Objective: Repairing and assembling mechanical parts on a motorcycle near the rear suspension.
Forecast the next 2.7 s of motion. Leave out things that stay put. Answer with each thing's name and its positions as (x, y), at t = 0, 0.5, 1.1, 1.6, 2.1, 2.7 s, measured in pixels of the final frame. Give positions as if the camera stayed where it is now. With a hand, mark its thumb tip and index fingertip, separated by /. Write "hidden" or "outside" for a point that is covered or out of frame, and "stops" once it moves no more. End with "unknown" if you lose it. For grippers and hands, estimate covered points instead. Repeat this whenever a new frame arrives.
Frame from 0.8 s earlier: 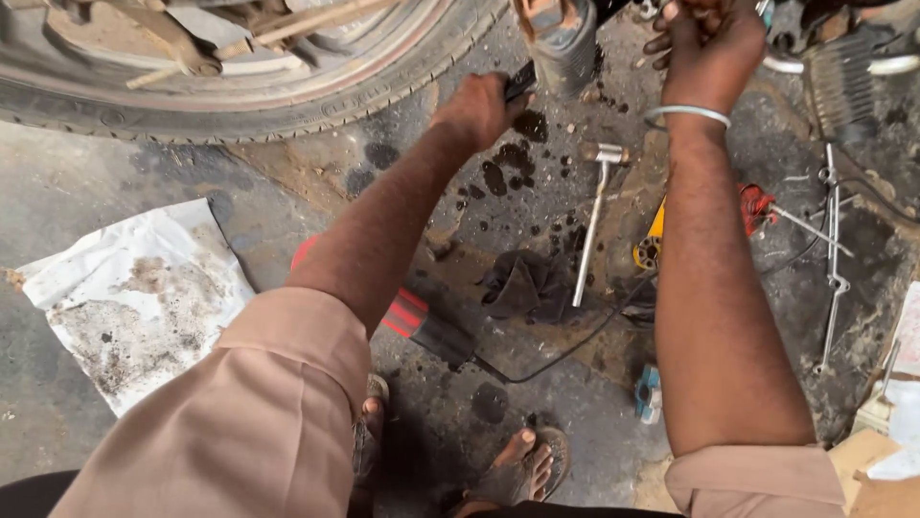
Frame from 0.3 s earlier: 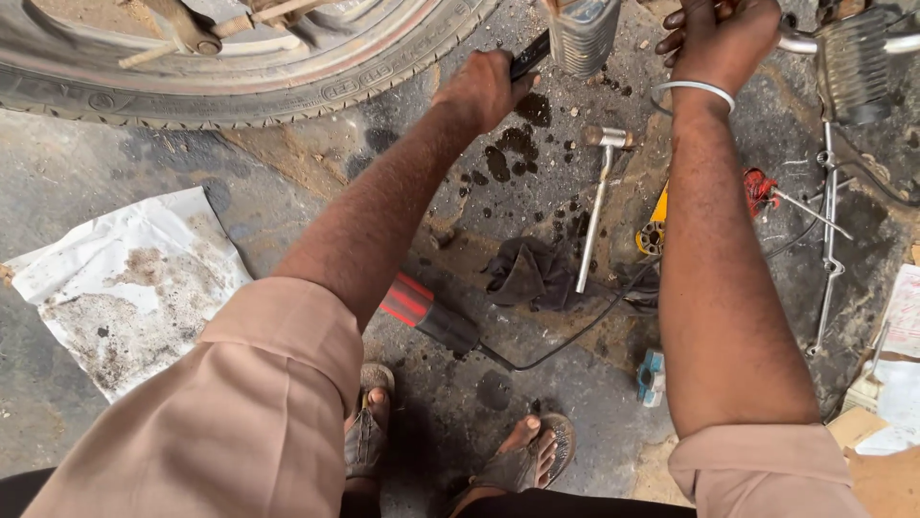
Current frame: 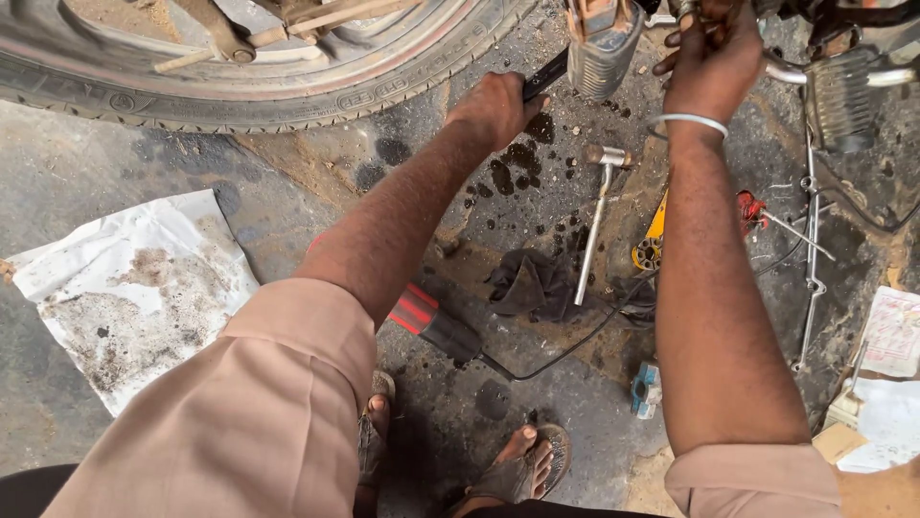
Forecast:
metal-handled hammer: (598, 216) (598, 216) (598, 216) (598, 205) (747, 211) (638, 94)
black metal motorcycle stand: (545, 76) (541, 76) (535, 53) (530, 36) outside (580, 4)
left hand: (545, 98)/(517, 103) (542, 96)/(512, 108) (535, 85)/(489, 68) (530, 64)/(487, 40) (523, 59)/(506, 40) (500, 71)/(503, 55)
right hand: (693, 19)/outside (678, 20)/(692, 12) (671, 40)/outside (580, 210)/(605, 207) (712, 186)/(659, 195) (619, 94)/(594, 107)

